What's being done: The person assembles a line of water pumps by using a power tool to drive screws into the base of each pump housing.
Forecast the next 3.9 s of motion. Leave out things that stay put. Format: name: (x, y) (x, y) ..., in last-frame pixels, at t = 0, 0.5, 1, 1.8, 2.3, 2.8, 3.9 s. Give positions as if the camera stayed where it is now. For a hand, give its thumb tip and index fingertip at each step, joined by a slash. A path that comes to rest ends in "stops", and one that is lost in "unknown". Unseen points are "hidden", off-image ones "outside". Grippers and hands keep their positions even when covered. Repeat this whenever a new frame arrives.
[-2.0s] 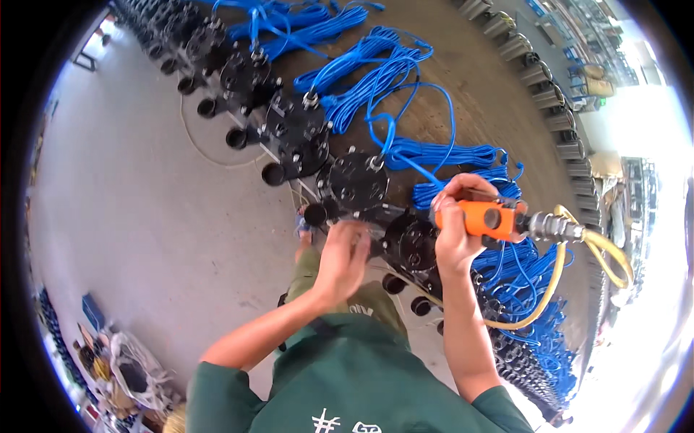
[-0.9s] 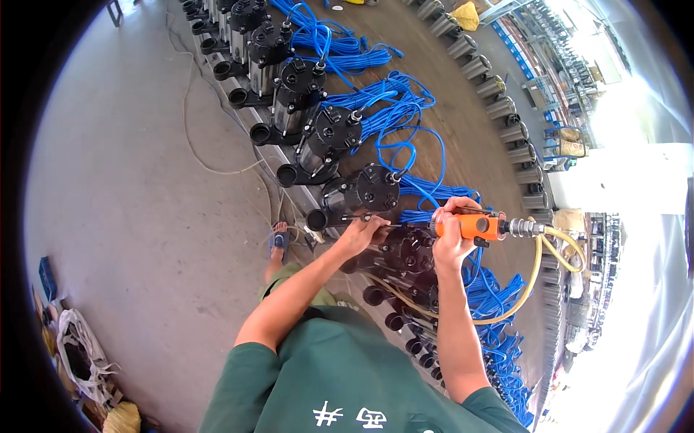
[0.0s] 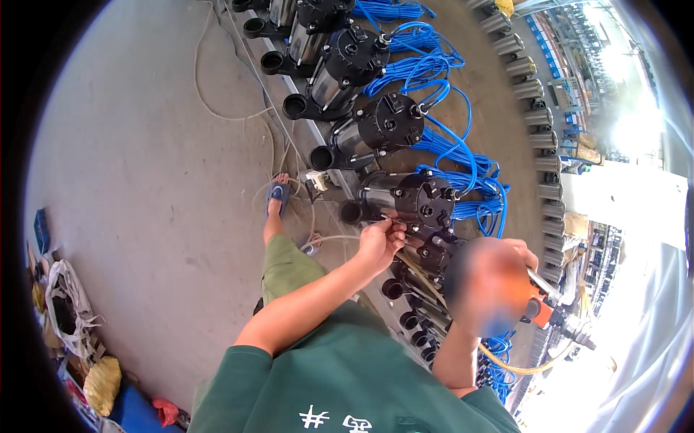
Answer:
orange pneumatic screwdriver with yellow air hose: (525, 304) (509, 273) (467, 232) (481, 200) (464, 171) (511, 215) (549, 254)
left hand: (388, 218)/(396, 219) (382, 221)/(390, 222) (361, 215)/(357, 209) (386, 216)/(371, 176) (384, 216)/(375, 175) (378, 215)/(364, 187) (387, 230)/(410, 179)
right hand: (492, 266)/(513, 250) (470, 246)/(489, 232) (449, 220)/(457, 207) (448, 190)/(458, 176) (432, 165)/(442, 151) (495, 200)/(501, 196) (525, 220)/(544, 212)

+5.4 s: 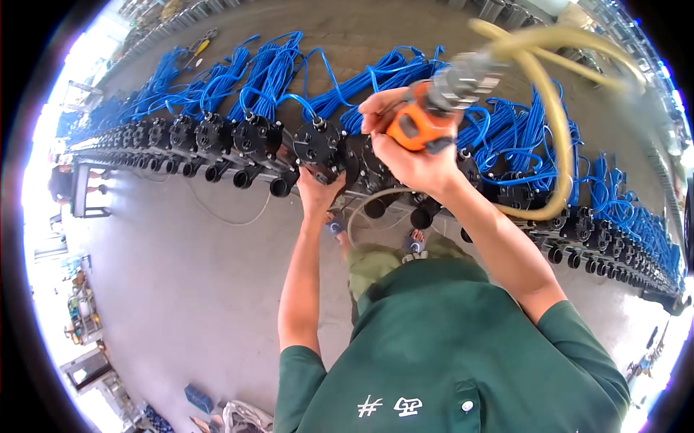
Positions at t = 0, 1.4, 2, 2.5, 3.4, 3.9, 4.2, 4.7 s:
orange pneumatic screwdriver with yellow air hose: (419, 124) (355, 122) (382, 135) (453, 121) (488, 144) (459, 125) (458, 129) (449, 70)
left hand: (344, 174)/(320, 161) (372, 191)/(368, 183) (372, 189)/(369, 184) (355, 189)/(353, 181) (395, 167)/(397, 168) (403, 170)/(402, 170) (389, 76)/(391, 72) (372, 168)/(372, 165)
right hand: (377, 134)/(367, 115) (321, 148)/(299, 124) (350, 156)/(340, 138) (392, 132)/(377, 90) (424, 141)/(452, 121) (428, 120)/(440, 108) (428, 122)/(438, 111) (419, 95)/(441, 67)

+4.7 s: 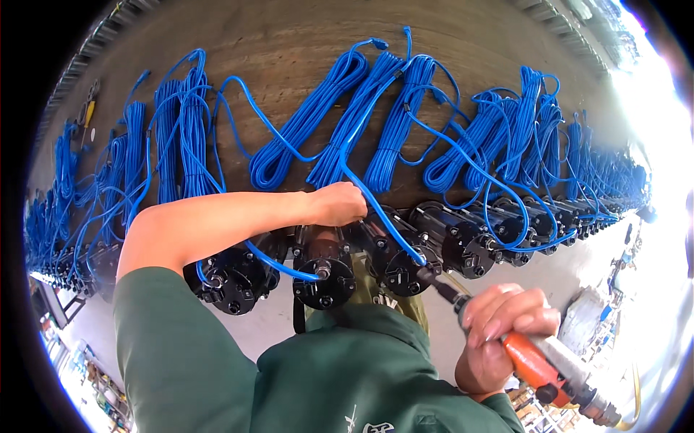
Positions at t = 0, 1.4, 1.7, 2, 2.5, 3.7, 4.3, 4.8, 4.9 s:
orange pneumatic screwdriver with yellow air hose: (528, 357) (426, 266) (510, 355) (520, 331) (506, 290) (477, 306) (461, 295) (424, 308) (410, 301)
left hand: (354, 219)/(352, 215) (312, 333)/(311, 320) (386, 247)/(400, 247) (390, 224)/(397, 219) (391, 231)/(397, 226) (390, 234)/(397, 231) (406, 255)/(403, 259) (391, 240)/(341, 241) (393, 239)/(348, 235)
right hand: (483, 340)/(518, 318) (369, 267)/(366, 232) (462, 338)/(467, 301) (480, 317)/(482, 294) (461, 278)/(461, 258) (445, 299)/(443, 288) (424, 294)/(422, 288) (383, 307)/(366, 301) (372, 300)/(358, 298)

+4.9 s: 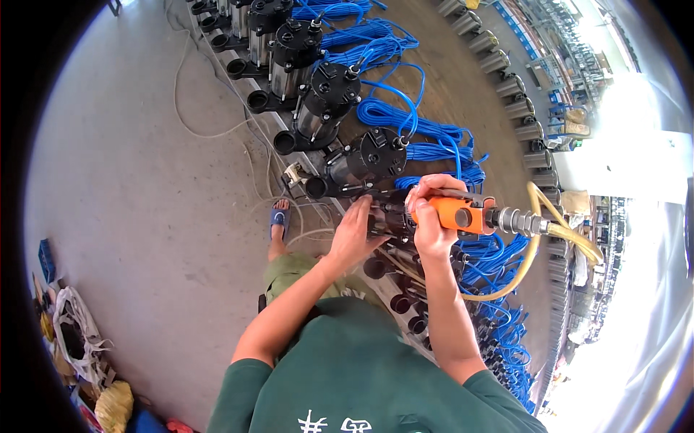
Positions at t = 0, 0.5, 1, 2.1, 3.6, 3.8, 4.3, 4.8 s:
orange pneumatic screwdriver with yellow air hose: (455, 213) (505, 205) (494, 189) (499, 235) (506, 339) (517, 329) (513, 302) (542, 307)
left hand: (383, 237)/(368, 197) (385, 240)/(379, 187) (386, 248)/(393, 195) (375, 246)/(378, 237) (423, 236)/(425, 237) (413, 249)/(415, 254) (409, 253)/(409, 253) (396, 235)/(397, 235)
right hand: (419, 201)/(429, 180) (468, 184)/(481, 163) (469, 178)/(479, 157) (482, 225)/(496, 213) (489, 306)/(503, 304) (494, 298)/(513, 295) (498, 280)/(509, 277) (517, 288)/(529, 284)

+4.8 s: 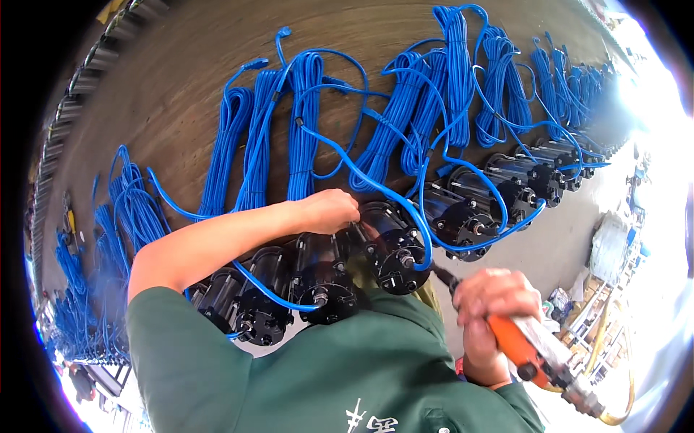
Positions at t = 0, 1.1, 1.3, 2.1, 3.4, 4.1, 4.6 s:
orange pneumatic screwdriver with yellow air hose: (518, 338) (421, 315) (428, 314) (527, 339) (472, 292) (382, 304) (385, 312)
left hand: (351, 224)/(352, 221) (355, 223)/(351, 220) (342, 206)/(334, 206) (389, 226)/(397, 221) (402, 238)/(371, 243) (395, 228)/(350, 232) (392, 226)/(349, 228)
right hand: (468, 315)/(486, 299) (381, 288)/(378, 280) (386, 299)/(383, 293) (492, 333)/(500, 339) (434, 302)/(426, 301) (363, 321)/(354, 324) (374, 329)/(365, 332)

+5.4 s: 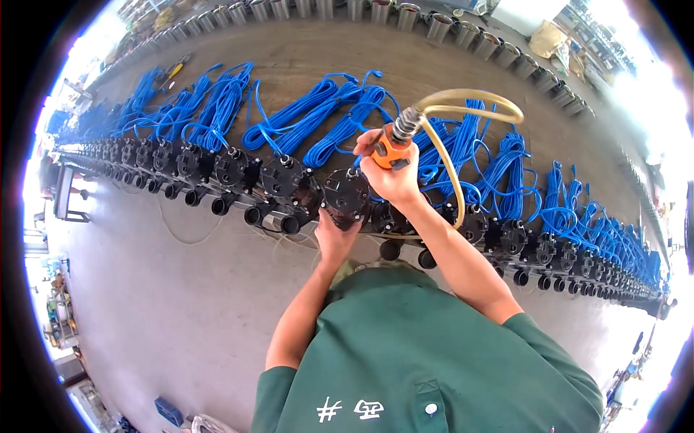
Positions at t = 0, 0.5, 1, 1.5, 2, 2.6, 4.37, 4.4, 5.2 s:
orange pneumatic screwdriver with yellow air hose: (390, 148) (390, 194) (361, 127) (358, 138) (571, 234) (447, 195) (504, 200) (501, 199) (487, 190)
left hand: (358, 221)/(331, 209) (362, 222)/(329, 198) (366, 224)/(335, 184) (370, 232)/(345, 189) (380, 245)/(373, 234) (377, 232)/(375, 228) (405, 209)/(405, 208) (405, 209)/(405, 208) (407, 198)/(415, 200)
right hand: (365, 158)/(364, 148) (355, 207)/(353, 190) (336, 138)/(333, 116) (332, 146)/(335, 126) (528, 230)/(541, 191) (414, 205)/(404, 180) (467, 195)/(481, 178) (465, 193)/(478, 176) (454, 182)/(466, 173)

